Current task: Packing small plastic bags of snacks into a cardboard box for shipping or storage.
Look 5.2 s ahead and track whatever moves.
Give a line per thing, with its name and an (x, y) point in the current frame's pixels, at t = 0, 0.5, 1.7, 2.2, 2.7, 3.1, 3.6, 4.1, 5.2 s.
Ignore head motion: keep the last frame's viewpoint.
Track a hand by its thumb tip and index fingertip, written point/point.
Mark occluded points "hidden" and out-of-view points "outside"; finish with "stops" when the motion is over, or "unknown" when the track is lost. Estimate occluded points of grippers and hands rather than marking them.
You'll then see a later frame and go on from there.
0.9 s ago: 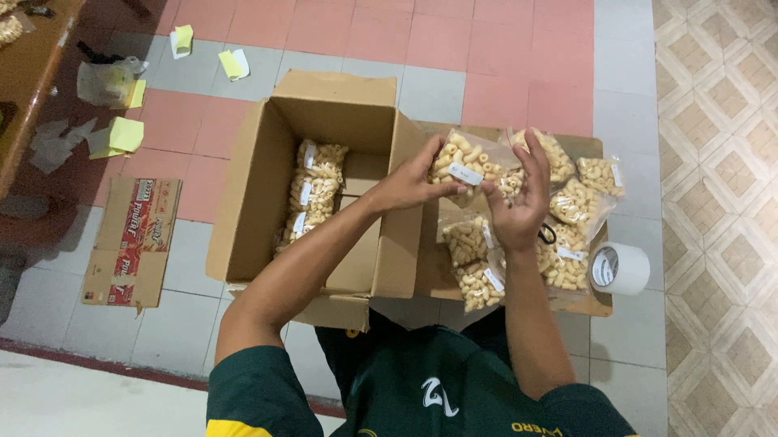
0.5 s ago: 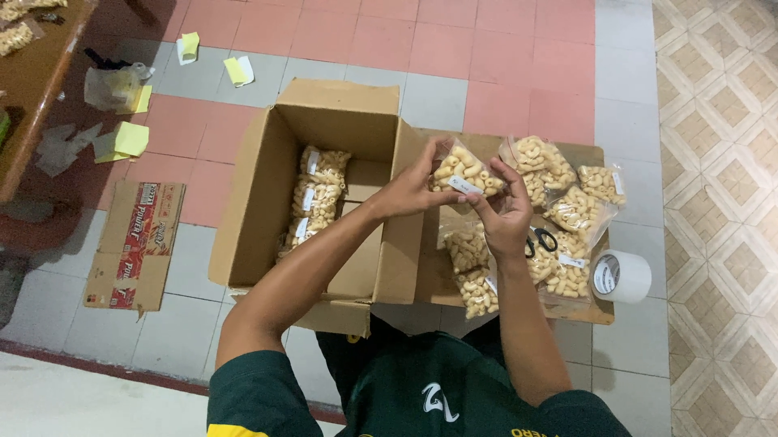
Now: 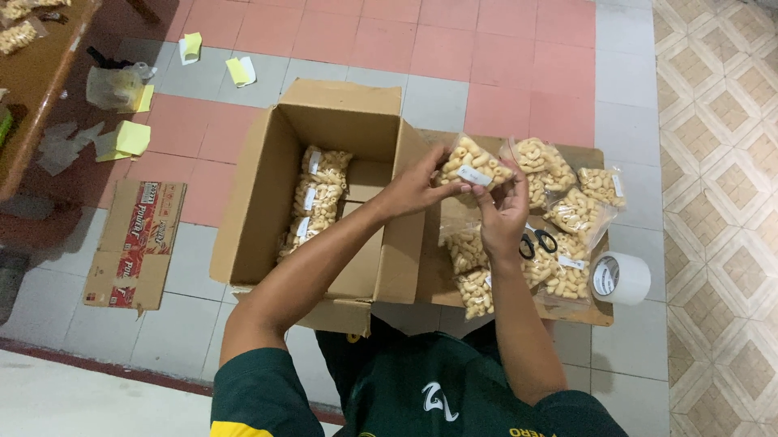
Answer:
labeled clear bag of snacks: (474, 168) (496, 108) (371, 192) (373, 186) (366, 187) (360, 188) (370, 176) stops
open cardboard box: (327, 206) (327, 206) (327, 206) (327, 206) (327, 206) (327, 206) (329, 223) (329, 222) (325, 211)
left hand: (469, 191)/(461, 158) (405, 142)/(402, 128) (308, 203)/(303, 191) (310, 211)/(308, 199) (308, 207)/(305, 205) (288, 182)/(284, 176) (267, 180)/(261, 175) (285, 179)/(267, 170) (441, 224)/(439, 213)
right hand: (477, 188)/(508, 162) (495, 127)/(516, 96) (352, 206)/(349, 188) (355, 193)/(358, 187) (348, 178)/(353, 179) (339, 167)/(340, 165) (319, 145)/(324, 141) (370, 206)/(398, 164) (458, 260)/(487, 228)

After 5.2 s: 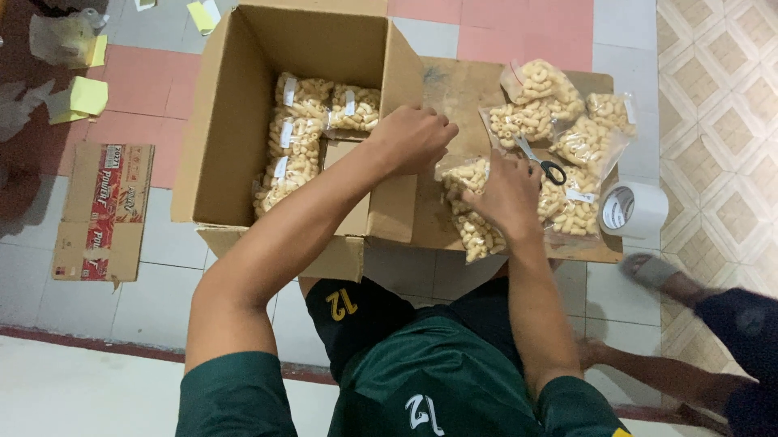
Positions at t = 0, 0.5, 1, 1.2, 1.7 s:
labeled clear bag of snacks: (466, 182) (466, 147) (469, 121) (473, 127) (477, 113)
left hand: (440, 150)/(437, 137) (448, 128)/(448, 117) (454, 93)/(454, 45) (453, 99)/(472, 92) (456, 147)/(476, 83)
right hand: (459, 193)/(492, 155) (467, 182)/(482, 126) (460, 154)/(451, 148) (461, 149)/(458, 140) (453, 141)/(470, 133)

